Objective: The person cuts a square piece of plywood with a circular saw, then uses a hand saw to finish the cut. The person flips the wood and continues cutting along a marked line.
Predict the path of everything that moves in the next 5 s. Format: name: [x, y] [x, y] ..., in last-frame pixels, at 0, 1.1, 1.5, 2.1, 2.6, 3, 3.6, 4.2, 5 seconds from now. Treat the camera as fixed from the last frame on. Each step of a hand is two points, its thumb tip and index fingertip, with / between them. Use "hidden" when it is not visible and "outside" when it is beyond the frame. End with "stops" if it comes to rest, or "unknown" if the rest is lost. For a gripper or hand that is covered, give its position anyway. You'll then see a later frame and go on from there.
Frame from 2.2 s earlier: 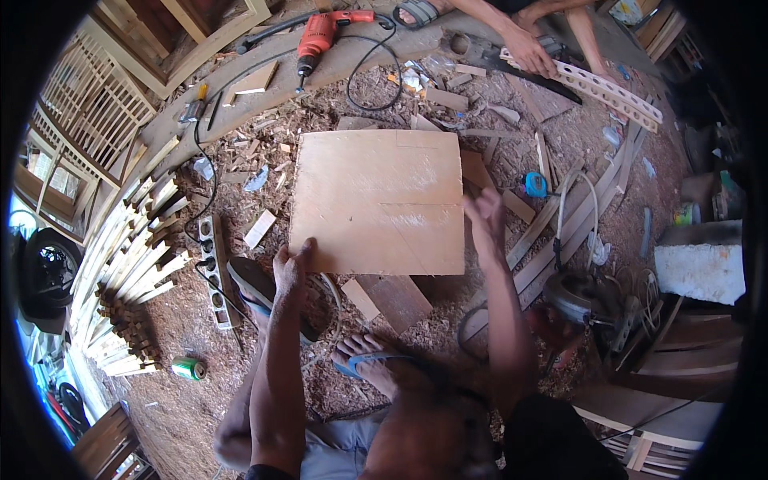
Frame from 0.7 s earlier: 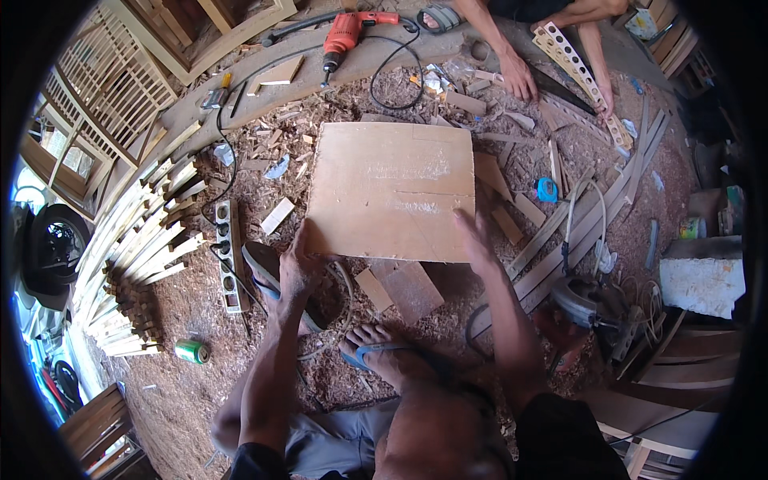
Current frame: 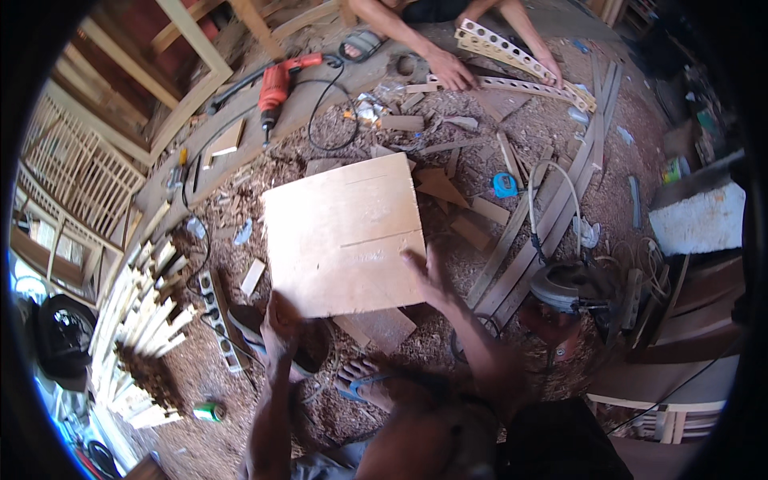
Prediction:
square plywood board: [344, 235] [345, 280] [345, 237] [348, 223] [348, 220] [348, 220] [348, 219] [347, 225] [349, 226]
left hand: [296, 318]/[272, 291] [287, 321]/[280, 305] [291, 288]/[287, 285] [291, 267]/[291, 268] [289, 266]/[288, 267] [290, 267]/[288, 269] [292, 266]/[289, 272] [293, 275]/[290, 277] [312, 270]/[299, 272]
right hand: [407, 253]/[412, 244] [420, 275]/[423, 260] [416, 251]/[414, 239] [408, 236]/[409, 228] [417, 236]/[414, 230] [415, 277]/[431, 242] [429, 248]/[436, 237] [399, 233]/[403, 227] [447, 272]/[467, 245]

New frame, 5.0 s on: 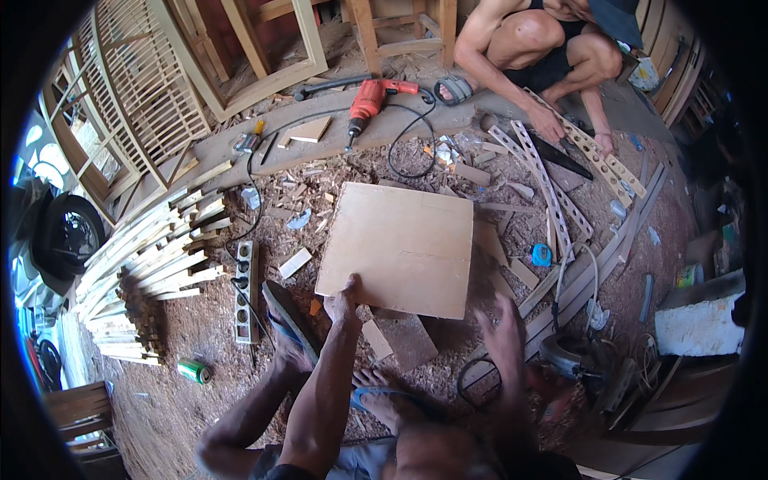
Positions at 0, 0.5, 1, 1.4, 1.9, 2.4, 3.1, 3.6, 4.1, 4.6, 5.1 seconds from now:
red and grey circular saw: [570, 368] [572, 368] [610, 371] [617, 392] [475, 354] [558, 326] [533, 323] [533, 323] [532, 327] [537, 327] [582, 325]
left hand: [353, 276]/[338, 274] [359, 280]/[348, 280] [364, 280]/[351, 279] [363, 278]/[350, 278] [366, 278]/[354, 279] [366, 281]/[353, 281] [366, 277]/[358, 278] [365, 270]/[360, 270] [364, 280]/[352, 277] stops
right hand: [478, 314]/[499, 296] [525, 379]/[530, 376] [596, 392]/[611, 370] [605, 456]/[624, 435] [491, 408]/[504, 388] [547, 354]/[551, 330] [468, 422]/[469, 411] [462, 459]/[467, 448] [501, 386]/[505, 381] [497, 362]/[502, 356] [552, 373]/[559, 353]

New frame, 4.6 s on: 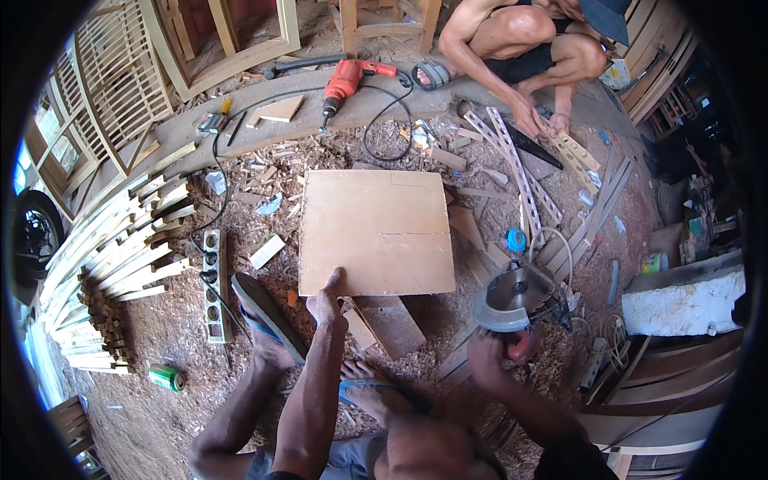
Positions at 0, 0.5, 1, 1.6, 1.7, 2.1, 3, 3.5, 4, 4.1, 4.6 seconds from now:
red and grey circular saw: [514, 310] [561, 306] [491, 352] [430, 337] [430, 337] [432, 337] [433, 335] [428, 331] [422, 326] stops
right hand: [476, 345]/[480, 339] [536, 353]/[541, 333] [510, 382]/[512, 365] [449, 370]/[452, 362] [448, 366]/[449, 360] [451, 362]/[450, 357] [452, 364]/[453, 360] [449, 361]/[449, 356] [439, 353]/[440, 348] [437, 351]/[438, 347] [431, 346]/[434, 341]

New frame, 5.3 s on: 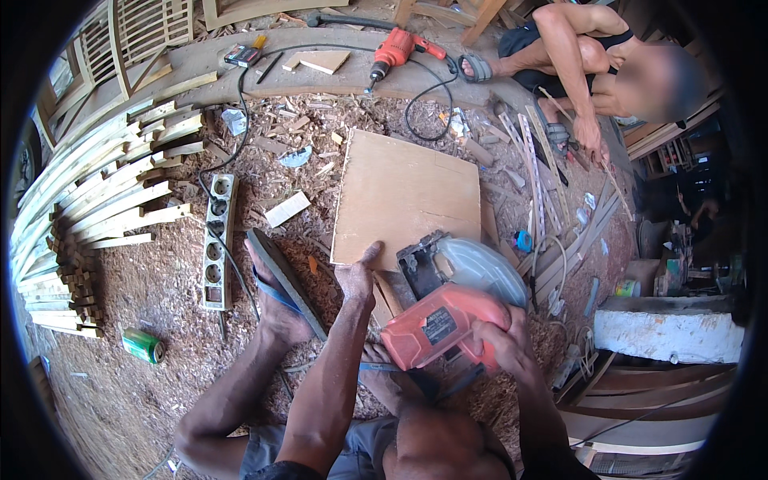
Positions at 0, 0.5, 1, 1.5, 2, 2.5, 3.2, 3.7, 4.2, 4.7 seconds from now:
red and grey circular saw: [456, 302] [461, 305] [465, 317] [464, 315] [460, 307] [457, 297] [448, 281] [443, 272] [438, 262] [433, 255]
right hand: [478, 323]/[475, 319] [483, 321]/[479, 320] [488, 338]/[483, 333] [489, 337]/[484, 334] [483, 326]/[478, 324] [479, 315]/[474, 312] [474, 304]/[468, 298] [473, 296]/[463, 289] [470, 287]/[460, 283] [465, 279]/[454, 273]

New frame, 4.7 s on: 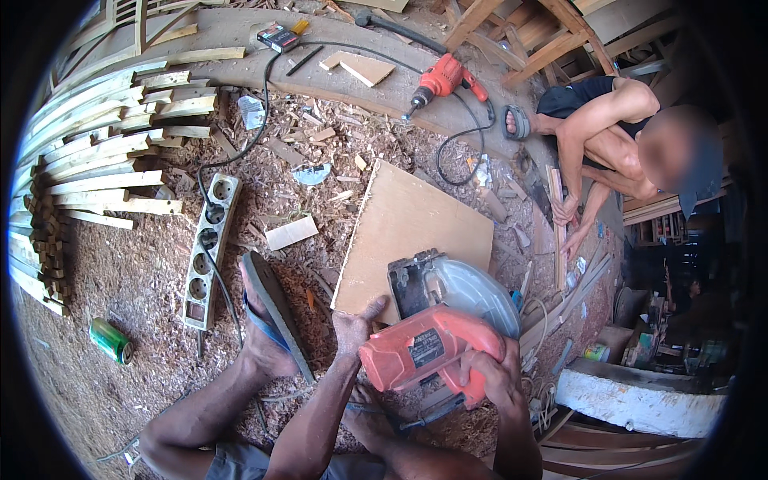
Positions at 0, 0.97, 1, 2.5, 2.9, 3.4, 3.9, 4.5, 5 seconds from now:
red and grey circular saw: [444, 324] [440, 310] [441, 309] [560, 355] [595, 373] [576, 365] [584, 364] [586, 375] [535, 413]
left hand: [383, 299]/[370, 287] [382, 306]/[375, 295] [382, 308]/[375, 296] [377, 302]/[379, 285] [373, 294]/[374, 279] [373, 290]/[375, 277] [375, 291]/[378, 279] [380, 314]/[387, 303] [361, 285]/[343, 266]
right hand: [472, 355]/[460, 345] [472, 340]/[456, 322] [472, 339]/[456, 322] [444, 312]/[448, 309] [446, 313]/[448, 316] [431, 306]/[432, 308] [435, 305]/[437, 309] [442, 333]/[451, 337] [476, 410]/[481, 399]

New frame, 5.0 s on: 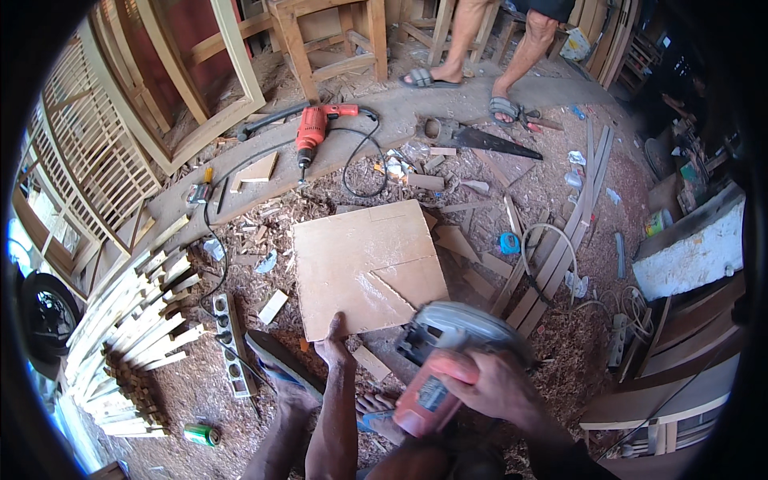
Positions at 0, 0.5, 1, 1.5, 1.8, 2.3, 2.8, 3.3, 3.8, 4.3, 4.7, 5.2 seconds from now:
square plywood board: [368, 268] [371, 270] [370, 272] [369, 275] [369, 279] [371, 283] [369, 288] [369, 288] [370, 286] [359, 270] [351, 269] [319, 270]
red and grey circular saw: [456, 360] [570, 334] [567, 337] [564, 331] stops
left hand: [339, 316]/[326, 310] [339, 316]/[325, 307] [333, 316]/[322, 308] [330, 319]/[323, 317] [326, 319]/[323, 316] [322, 324]/[326, 324] [323, 320]/[335, 314] [315, 318]/[337, 310] [308, 325]/[336, 313] [306, 321]/[309, 311] [304, 320]/[308, 311] [276, 327]/[290, 313]
right hand: [444, 375]/[454, 363] [548, 342]/[556, 330] [523, 363]/[525, 362] [365, 218]/[371, 210] [368, 222]/[376, 220] [370, 226]/[376, 223] [373, 229]/[376, 225] [375, 230]/[373, 223] [385, 228]/[384, 224] [371, 207]/[375, 203] [378, 199]/[385, 183] [389, 300]/[384, 284]

